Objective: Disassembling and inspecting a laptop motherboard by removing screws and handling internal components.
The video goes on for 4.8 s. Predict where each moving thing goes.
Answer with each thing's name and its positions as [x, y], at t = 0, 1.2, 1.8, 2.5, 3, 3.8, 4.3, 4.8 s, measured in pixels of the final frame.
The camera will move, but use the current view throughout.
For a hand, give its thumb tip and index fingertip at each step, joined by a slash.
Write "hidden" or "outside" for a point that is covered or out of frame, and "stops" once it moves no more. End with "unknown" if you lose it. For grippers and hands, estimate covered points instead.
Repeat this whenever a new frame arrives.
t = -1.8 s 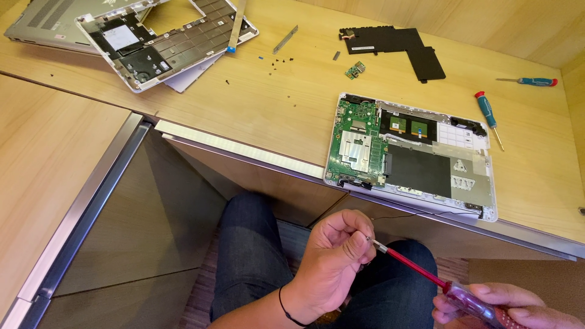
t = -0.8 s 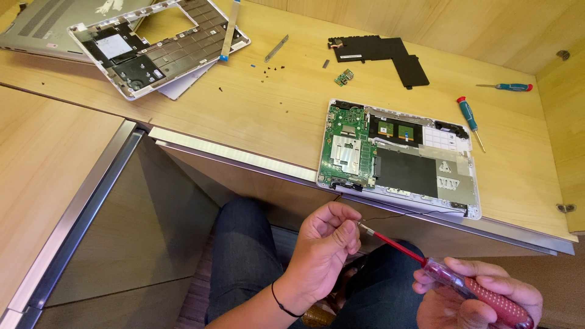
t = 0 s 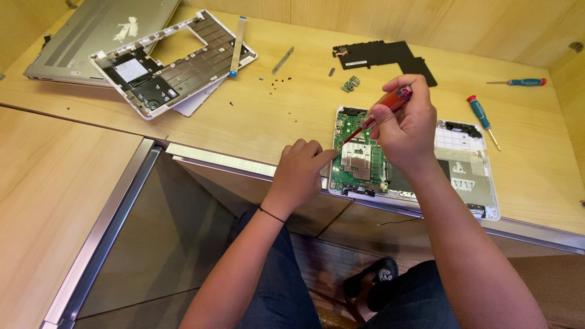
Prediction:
red-handled screwdriver: [375, 116] [364, 113] [363, 110] [363, 113] [351, 104] [346, 107] [342, 111] [348, 101]
left hand: [316, 164]/[335, 156] [316, 163]/[333, 151] [317, 163]/[335, 149] [319, 161]/[335, 149] [340, 134]/[338, 112] [356, 118]/[354, 113] [353, 118]/[347, 117] [353, 117]/[352, 107]
right hand: [374, 103]/[389, 91] [353, 105]/[370, 90] [351, 104]/[368, 89] [350, 105]/[368, 91] [341, 100]/[361, 98] [349, 95]/[365, 96] [354, 101]/[365, 99] [358, 100]/[364, 101]

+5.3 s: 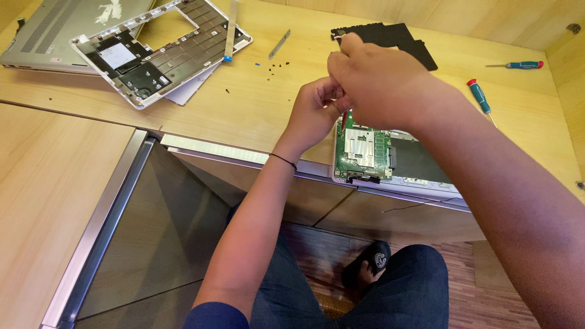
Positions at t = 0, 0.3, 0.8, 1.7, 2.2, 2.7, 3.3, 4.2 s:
red-handled screwdriver: [346, 102] [350, 101] [355, 99] [354, 97] [353, 96] [354, 97] [411, 66] [406, 65]
left hand: [352, 98]/[348, 100] [354, 106]/[348, 108] [365, 109]/[364, 98] [363, 109]/[362, 92] [360, 103]/[360, 97] [350, 106]/[345, 100] [336, 121]/[340, 117] [339, 123]/[343, 118]
right hand: [361, 98]/[349, 81] [350, 98]/[366, 92] [380, 101]/[359, 96] [352, 88]/[364, 91] [372, 103]/[358, 99] [372, 102]/[353, 99] [424, 60]/[414, 54] [424, 59]/[409, 54]

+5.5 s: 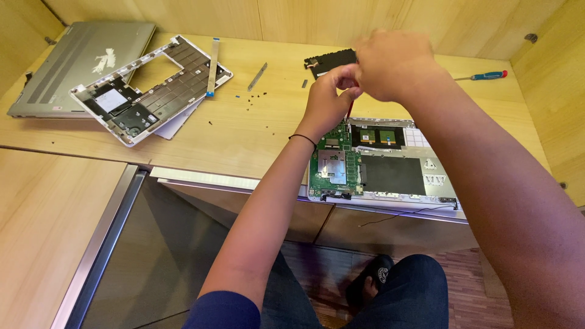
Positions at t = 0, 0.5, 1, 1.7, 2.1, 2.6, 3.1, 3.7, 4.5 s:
red-handled screwdriver: [354, 91] [351, 85] [355, 88] [355, 85] [357, 87] [353, 87] [373, 96] [405, 160] [406, 196]
left hand: [360, 91]/[359, 77] [355, 91]/[354, 77] [360, 95]/[356, 81] [358, 93]/[358, 74] [357, 94]/[357, 74] [321, 94]/[328, 76] [260, 128]/[263, 121] [289, 128]/[287, 130] [331, 171]/[330, 170]
right hand: [356, 74]/[365, 71] [369, 78]/[366, 69] [354, 72]/[382, 85] [365, 73]/[353, 70] [366, 68]/[371, 73] [361, 78]/[365, 77] [374, 98]/[381, 70] [413, 165]/[444, 154] [417, 207]/[455, 197]

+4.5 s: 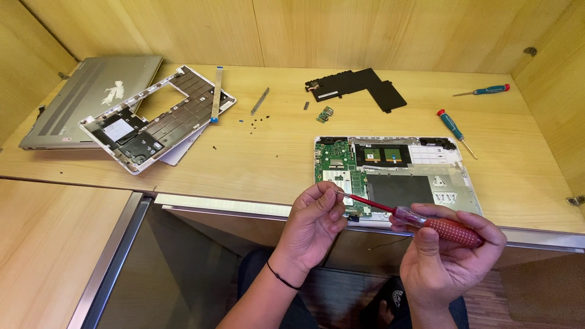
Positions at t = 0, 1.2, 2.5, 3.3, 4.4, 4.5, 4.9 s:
red-handled screwdriver: [414, 218] [373, 123] [331, 105] [328, 109] [320, 108] [319, 108] [324, 114]
tiny screw: [339, 192] [330, 143] [320, 140] hidden hidden hidden hidden
left hand: [334, 194]/[334, 193] [308, 165]/[315, 155] [306, 173]/[321, 155] [330, 120]/[329, 118] [325, 115]/[323, 107] [323, 116]/[320, 101] [324, 118]/[321, 96]
right hand: [427, 230]/[467, 218] [374, 121]/[399, 94] [324, 107]/[326, 78] [319, 107]/[319, 100] [314, 108]/[325, 95] [321, 112]/[322, 97] [328, 116]/[321, 103]

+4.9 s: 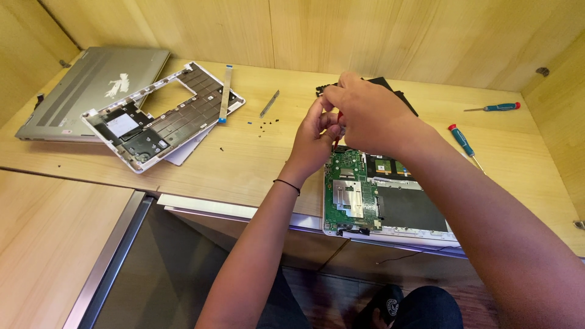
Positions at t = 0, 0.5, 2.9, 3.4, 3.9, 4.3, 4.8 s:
red-handled screwdriver: [341, 122] [339, 120] hidden hidden hidden [408, 189] [368, 157]
tiny screw: hidden hidden outside outside [387, 320] [345, 203] [332, 184]
left hand: [340, 127]/[339, 104] [345, 129]/[334, 105] outside outside [366, 320]/[382, 287] [312, 181]/[317, 169] [327, 180]/[321, 160]

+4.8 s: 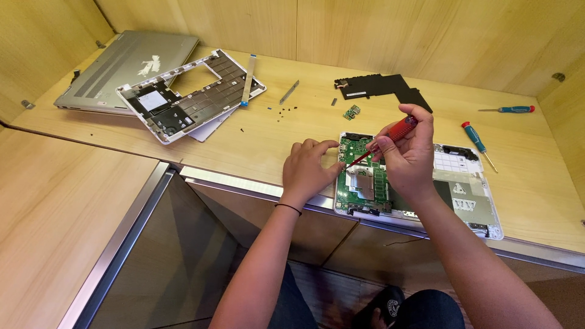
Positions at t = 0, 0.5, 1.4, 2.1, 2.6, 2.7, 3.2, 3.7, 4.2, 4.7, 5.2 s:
red-handled screwdriver: [382, 143] [368, 137] [358, 134] [354, 133] [349, 138] [350, 136] [354, 130] [355, 133] [346, 132] [348, 133] hidden
left hand: [340, 166]/[336, 147] [338, 165]/[335, 148] [332, 159]/[337, 151] [358, 146]/[357, 132] [358, 146]/[354, 122] [358, 143]/[353, 117] [363, 142]/[359, 127] [357, 142]/[363, 130] [352, 140]/[356, 131] [350, 143]/[352, 127] [353, 148]/[349, 141]
right hand: [381, 136]/[402, 108] [362, 135]/[378, 105] [357, 128]/[354, 120] [369, 129]/[360, 123] [354, 125]/[359, 126] [358, 122]/[361, 124] [374, 125]/[369, 123] [374, 133]/[367, 120] [361, 126]/[361, 125] [358, 123]/[374, 128] [354, 139]/[355, 130]

